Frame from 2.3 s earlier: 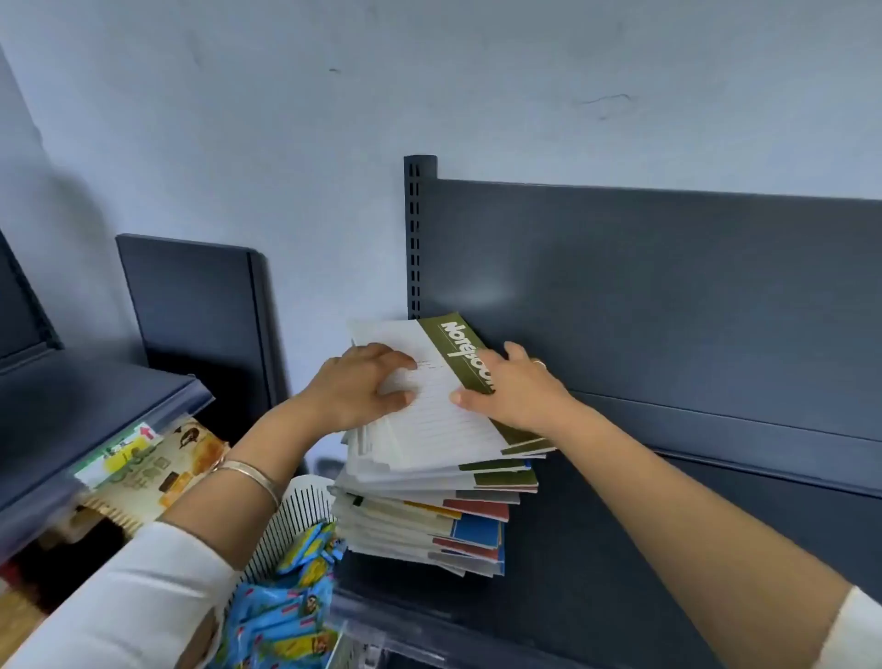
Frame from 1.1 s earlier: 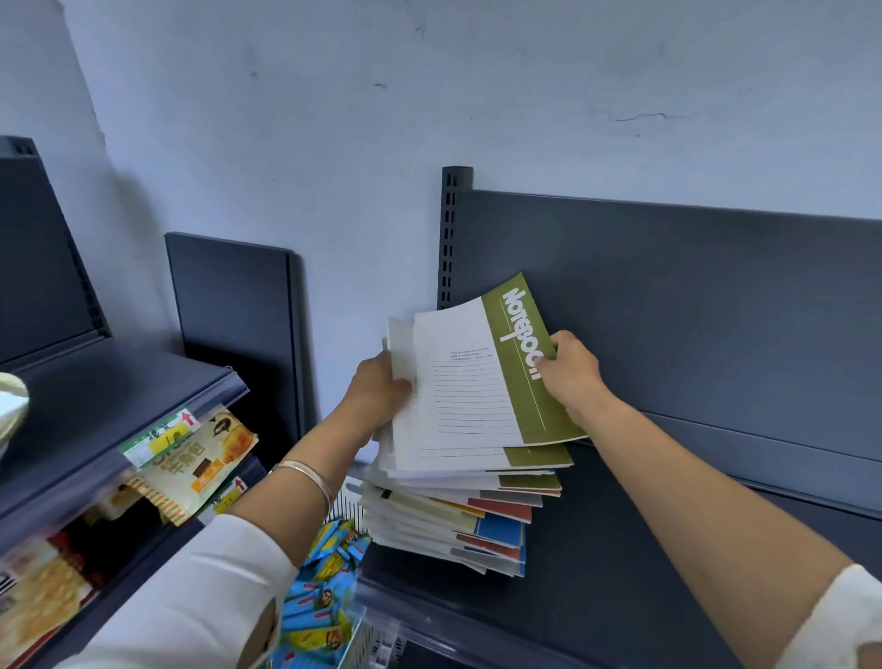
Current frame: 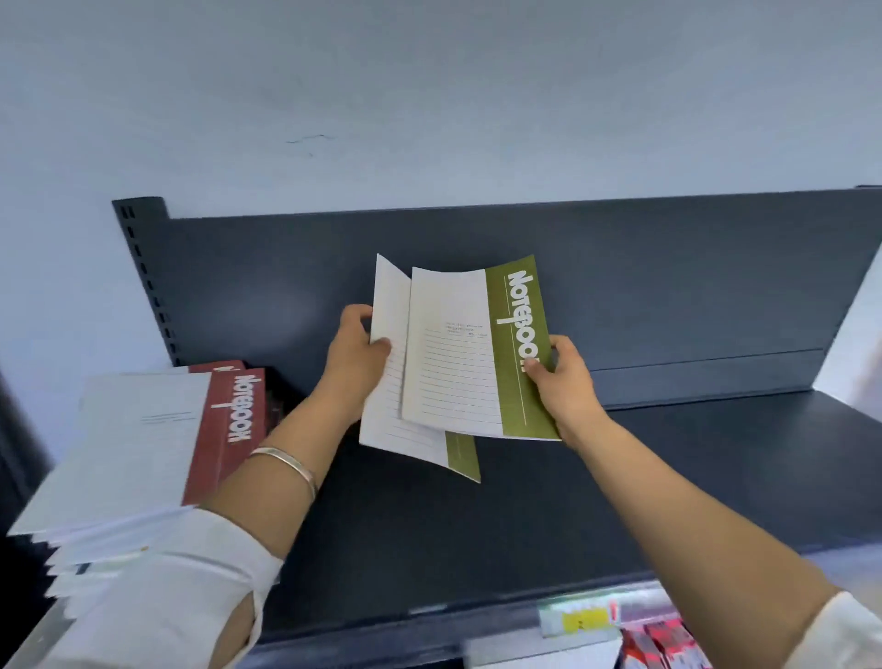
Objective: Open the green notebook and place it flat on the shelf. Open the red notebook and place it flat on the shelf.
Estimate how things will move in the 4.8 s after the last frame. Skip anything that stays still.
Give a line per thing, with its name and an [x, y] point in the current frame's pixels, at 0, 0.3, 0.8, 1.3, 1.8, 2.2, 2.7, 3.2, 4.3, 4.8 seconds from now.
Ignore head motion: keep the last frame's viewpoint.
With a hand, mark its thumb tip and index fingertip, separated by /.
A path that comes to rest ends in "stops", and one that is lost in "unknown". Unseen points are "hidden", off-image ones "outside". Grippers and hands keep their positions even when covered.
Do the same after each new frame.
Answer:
olive green and white notebook: [480, 352] [748, 395] [861, 438] [838, 460] [863, 461] outside [876, 450] stops
olive green and white notebook: [400, 379] [633, 402] [758, 419] [756, 460] [779, 467] [796, 465] [817, 479] stops
left hand: [380, 337]/[379, 312] [608, 369]/[602, 341] [729, 386]/[717, 359] [787, 468]/[767, 434] [814, 487]/[764, 448] [825, 482]/[790, 451] [806, 465]/[770, 447] [539, 432]/[517, 414] [87, 426]/[82, 408] [111, 433]/[113, 410]
right hand: [527, 354]/[533, 341] [829, 404]/[830, 393] outside outside [864, 456]/[848, 427] [873, 471]/[843, 446] [848, 448]/[827, 427] [597, 418]/[579, 401] [179, 413]/[167, 389] [212, 430]/[251, 405]

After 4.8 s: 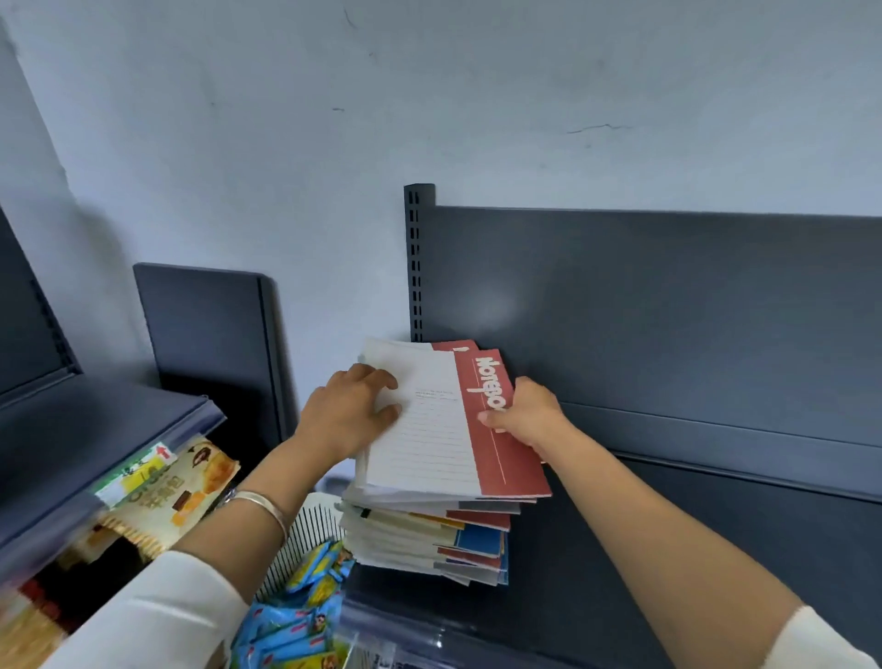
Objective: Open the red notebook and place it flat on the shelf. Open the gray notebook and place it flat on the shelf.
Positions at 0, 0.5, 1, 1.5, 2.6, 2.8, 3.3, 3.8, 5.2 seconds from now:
red and white notebook: [448, 421] [484, 402] [476, 383] [870, 426] outside outside outside outside outside
red and white notebook: [441, 348] [395, 410] [389, 365] [710, 377] outside outside outside outside outside
left hand: [399, 400]/[395, 378] [385, 407]/[378, 399] [364, 351]/[369, 326] [763, 364]/[761, 326] outside outside outside outside outside
right hand: [469, 416]/[495, 398] [525, 384]/[538, 381] [517, 365]/[525, 366] outside outside outside outside outside outside

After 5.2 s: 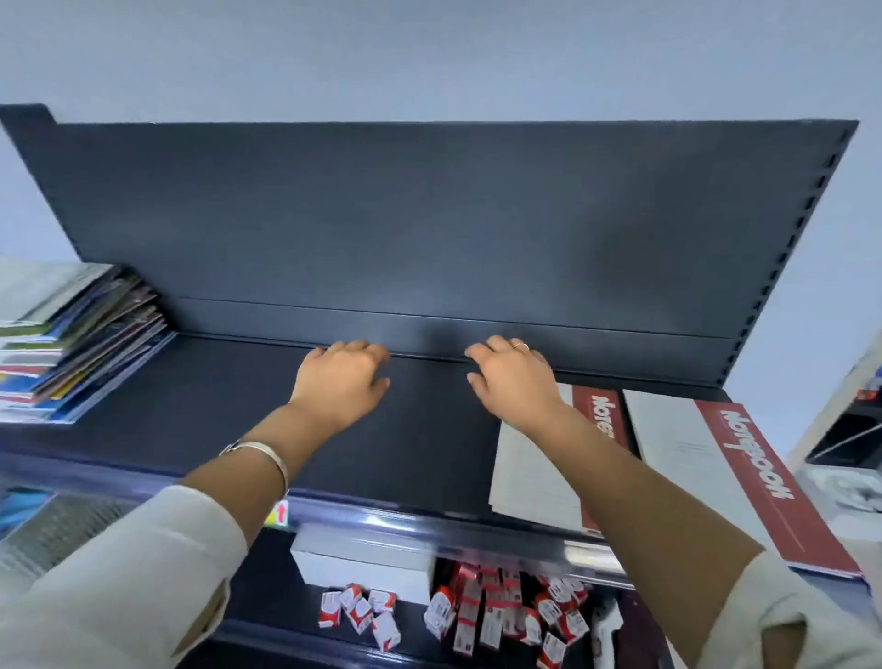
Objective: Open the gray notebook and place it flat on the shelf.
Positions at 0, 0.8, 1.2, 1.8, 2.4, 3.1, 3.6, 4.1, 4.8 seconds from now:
gray and white notebook: [34, 290] [34, 290] [34, 290] [13, 315] [46, 265] [58, 273] [242, 319] [408, 434] [395, 428]
gray and white notebook: hidden hidden hidden [9, 259] [10, 322] outside [197, 311] [343, 392] [354, 429]
left hand: [389, 371]/[385, 350] outside outside outside outside outside [143, 285]/[153, 271] [296, 362]/[301, 349] [323, 418]/[336, 374]
right hand: [471, 368]/[469, 348] outside outside outside [48, 254]/[62, 249] [86, 264]/[99, 259] [278, 314]/[291, 302] [450, 426]/[460, 420] [390, 433]/[408, 409]

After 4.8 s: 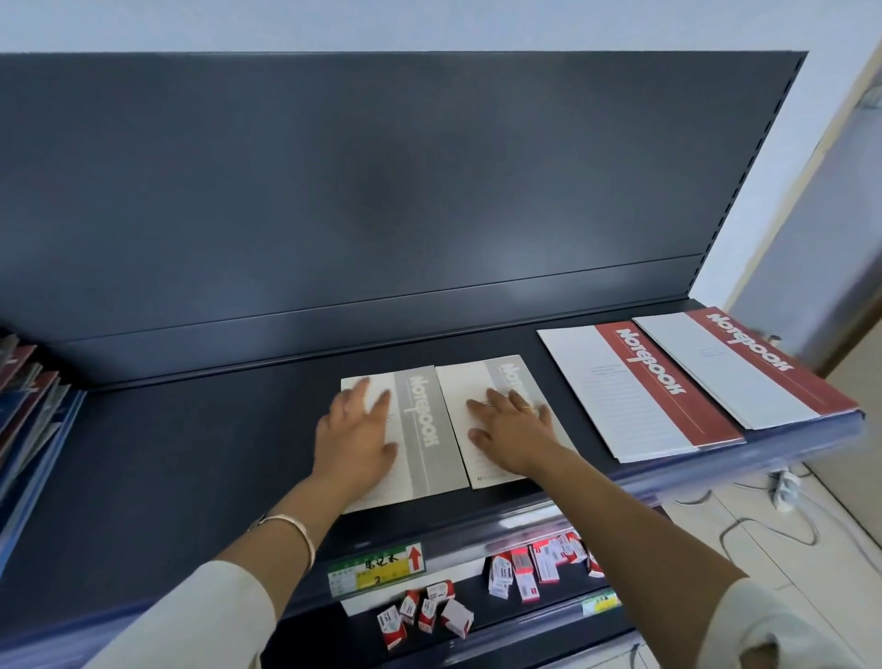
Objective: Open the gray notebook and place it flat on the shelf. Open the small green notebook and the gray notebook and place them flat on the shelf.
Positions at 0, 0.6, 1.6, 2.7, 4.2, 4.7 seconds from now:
gray and white notebook: [502, 418] [512, 422] [530, 408] stops
gray and white notebook: [402, 436] [403, 440] [426, 408] stops
gray and white notebook: outside outside outside outside [401, 405] [410, 436]
small green Gambit notebook: hidden hidden hidden outside [256, 475] [259, 473]
left hand: [393, 435]/[384, 381] [448, 474]/[445, 432] outside outside [215, 484]/[210, 450] [300, 486]/[290, 444]
right hand: [472, 425]/[470, 394] [493, 432]/[487, 400] outside outside [413, 395]/[421, 376] [389, 446]/[396, 397]

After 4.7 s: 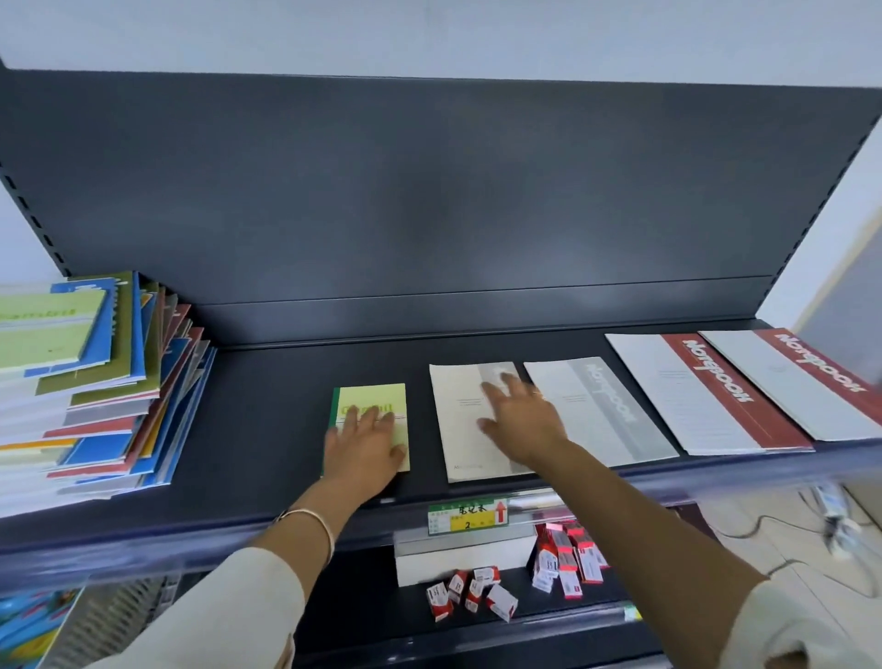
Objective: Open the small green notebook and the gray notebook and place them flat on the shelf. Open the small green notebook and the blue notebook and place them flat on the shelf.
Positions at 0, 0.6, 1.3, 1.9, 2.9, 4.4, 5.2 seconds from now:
small green Gambit notebook: [369, 425] [386, 433] [395, 434] stops
small green Gambit notebook: [44, 328] [44, 328] [44, 328] [64, 331] [119, 293] outside [333, 378]
blue and white notebook: [90, 345] [90, 345] [90, 345] [90, 345] [44, 345] [155, 315] [456, 343]
left hand: [400, 440]/[390, 407] [418, 452]/[406, 417] [164, 320]/[172, 306] outside outside outside [305, 372]/[309, 347]
right hand: [479, 415]/[485, 374] [464, 451]/[463, 415] [257, 339]/[268, 320] [8, 316]/[40, 290] [117, 269]/[136, 263] [108, 290]/[137, 282] [479, 328]/[488, 327]

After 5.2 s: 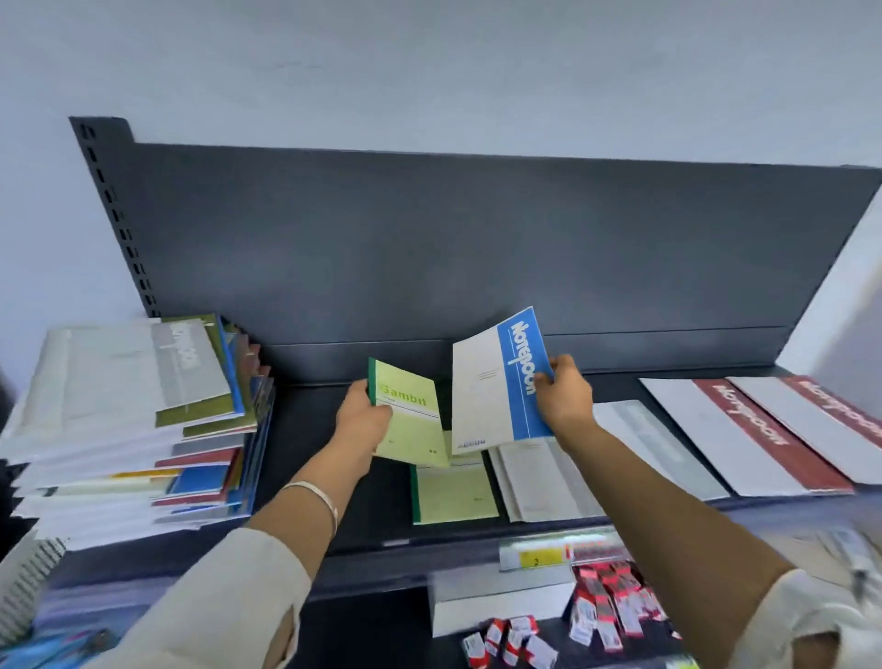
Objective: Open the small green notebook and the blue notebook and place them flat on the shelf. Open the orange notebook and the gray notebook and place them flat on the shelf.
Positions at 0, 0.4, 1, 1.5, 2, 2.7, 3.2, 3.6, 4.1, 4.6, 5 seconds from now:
small green Gambit notebook: [407, 414] [438, 468] [442, 466] [455, 471] [453, 458] stops
blue and white notebook: [499, 383] [525, 425] [526, 465] [530, 460] [546, 438] stops
gray and white notebook: [138, 367] [138, 367] [138, 367] [138, 367] [138, 367] [180, 372] [233, 342] [224, 327] [443, 329] [611, 397] [618, 432]
orange and white notebook: hidden hidden hidden hidden hidden hidden [117, 375] [89, 356] [355, 331] [549, 421] [562, 451]
left hand: [381, 408]/[380, 385] [411, 467]/[409, 450] [484, 488]/[471, 449] [470, 470]/[458, 438] [218, 367]/[218, 346] [15, 372]/[13, 352] [74, 378]/[57, 367] [47, 344]/[44, 319] [326, 308]/[328, 285] [519, 406]/[499, 370] [585, 459]/[572, 418]
right hand: [543, 370]/[547, 369] [575, 408]/[580, 406] [535, 471]/[529, 440] [520, 458]/[519, 431] [287, 375]/[286, 353] [135, 383]/[199, 342] [240, 333]/[253, 326] [232, 317]/[246, 311] [478, 331]/[477, 325] [665, 389]/[657, 384] [674, 415]/[669, 411]

